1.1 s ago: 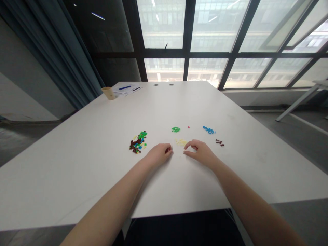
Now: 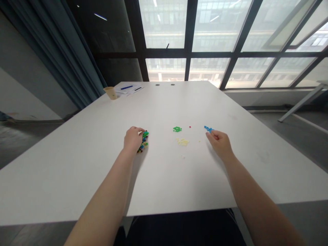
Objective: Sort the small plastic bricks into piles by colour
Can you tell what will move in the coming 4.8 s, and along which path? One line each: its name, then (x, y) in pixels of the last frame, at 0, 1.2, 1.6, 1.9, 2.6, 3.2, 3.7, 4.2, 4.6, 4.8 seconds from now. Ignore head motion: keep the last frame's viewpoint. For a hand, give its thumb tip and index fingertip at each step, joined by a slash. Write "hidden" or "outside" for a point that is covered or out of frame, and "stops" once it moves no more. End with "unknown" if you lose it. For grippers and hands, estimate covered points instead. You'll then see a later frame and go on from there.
small dark red brick: hidden hidden (179, 147) (181, 149) (184, 147) (191, 142) (211, 142) (225, 143) hidden hidden
left hand: (143, 133)/(146, 133) (170, 135)/(171, 133) (180, 145)/(180, 141) (182, 147)/(182, 144) (182, 145)/(182, 146) (180, 145)/(176, 150) (179, 144)/(175, 149) (178, 143)/(174, 148) (142, 124)/(144, 126) (139, 127)/(140, 127)
right hand: (207, 134)/(219, 140) (199, 139)/(209, 143) (194, 142)/(198, 146) (186, 150)/(183, 145) (187, 148)/(184, 146) (192, 144)/(191, 141) unknown

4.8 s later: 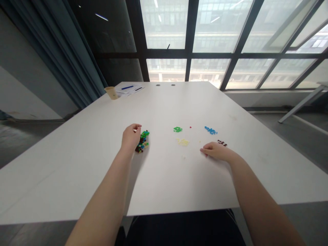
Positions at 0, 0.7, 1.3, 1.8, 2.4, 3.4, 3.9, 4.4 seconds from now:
long green brick: hidden hidden (179, 144) (182, 148) (184, 151) (187, 148) (187, 141) (181, 132)
left hand: (139, 128)/(141, 127) (148, 134)/(148, 133) (178, 145)/(182, 145) (180, 150)/(185, 149) (183, 151)/(187, 152) (184, 151)/(183, 155) (181, 150)/(178, 154) (165, 137)/(163, 139)
right hand: (201, 150)/(209, 157) (200, 151)/(210, 156) (199, 151)/(210, 155) (201, 138)/(199, 139) (188, 153)/(186, 149) (191, 150)/(189, 148) (190, 143)/(189, 142) (183, 132)/(182, 132)

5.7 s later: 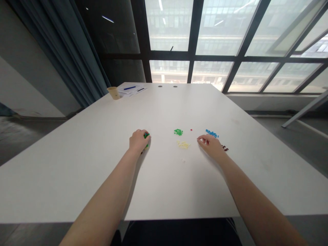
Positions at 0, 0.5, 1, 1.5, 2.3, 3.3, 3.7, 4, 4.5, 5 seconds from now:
small green brick: hidden hidden hidden (172, 139) (180, 149) (189, 145) (187, 136) (183, 135) hidden hidden
left hand: (149, 136)/(148, 135) (149, 136)/(150, 135) (149, 135)/(151, 135) (170, 140)/(170, 140) (178, 150)/(179, 149) (173, 151)/(170, 156) (173, 153)/(170, 157) (173, 152)/(169, 157) (152, 136)/(155, 136) (148, 136)/(150, 137)
right hand: (199, 141)/(198, 141) (199, 141)/(197, 142) (199, 142)/(196, 142) (198, 141)/(195, 141) (184, 152)/(182, 149) (193, 147)/(191, 146) (189, 137)/(188, 138) (187, 135)/(185, 135) (188, 135)/(188, 138) (198, 143)/(197, 146)

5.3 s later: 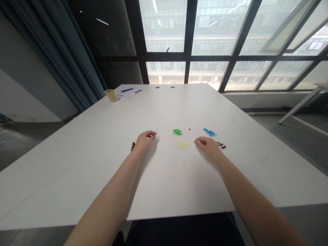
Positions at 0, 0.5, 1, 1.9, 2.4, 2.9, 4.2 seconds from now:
small green brick: hidden (178, 147) (178, 148) (180, 150) (184, 131) (182, 130) hidden
left hand: (155, 137)/(157, 135) (177, 148)/(179, 143) (177, 149)/(180, 145) (179, 150)/(182, 145) (177, 146)/(178, 147) (175, 145)/(176, 146) (143, 134)/(143, 135)
right hand: (196, 141)/(195, 145) (196, 142)/(195, 144) (195, 142)/(193, 145) (182, 150)/(179, 148) (185, 131)/(184, 131) (184, 128)/(183, 129) (194, 144)/(202, 149)

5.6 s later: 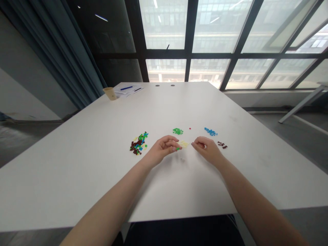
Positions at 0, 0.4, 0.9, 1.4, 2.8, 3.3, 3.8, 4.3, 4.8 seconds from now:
small green brick: (178, 150) (182, 154) (184, 134) (174, 133) hidden hidden hidden hidden hidden
flat green brick: hidden hidden hidden hidden hidden hidden (175, 143) (182, 151) (184, 155)
left hand: (177, 149)/(177, 142) (182, 152)/(182, 146) (164, 133)/(164, 134) (151, 128)/(153, 130) (145, 133)/(145, 135) (151, 134)/(151, 134) (177, 145)/(176, 143) (184, 153)/(184, 154) (185, 155)/(186, 156)
right hand: (193, 144)/(198, 149) (185, 155)/(182, 151) (185, 135)/(184, 136) (175, 133)/(175, 134) (193, 146)/(201, 151) (194, 145)/(202, 150) (195, 146)/(202, 150) (193, 148)/(191, 147) (188, 157)/(184, 153)

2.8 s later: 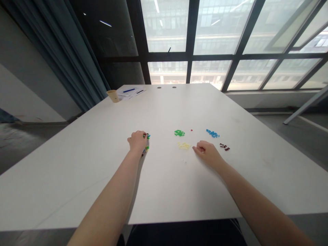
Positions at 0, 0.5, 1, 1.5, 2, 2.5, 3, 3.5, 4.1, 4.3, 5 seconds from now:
flat green brick: hidden hidden (176, 145) (184, 153) (185, 157) (185, 156) (187, 136) (184, 132) hidden hidden hidden
left hand: (147, 135)/(147, 136) (152, 136)/(153, 135) (178, 146)/(177, 145) (186, 154)/(186, 155) (186, 157)/(188, 158) (186, 157)/(187, 157) (175, 145)/(176, 143) (156, 134)/(157, 133) (137, 129)/(138, 128) (141, 133)/(144, 131) (146, 136)/(150, 135)
right hand: (195, 148)/(203, 153) (196, 147)/(204, 152) (196, 147)/(204, 152) (194, 150)/(193, 148) (190, 158)/(186, 154) (188, 158)/(185, 155) (189, 138)/(187, 135) (187, 132)/(185, 132) (187, 132)/(190, 136) (191, 148)/(196, 152) (201, 148)/(208, 151)

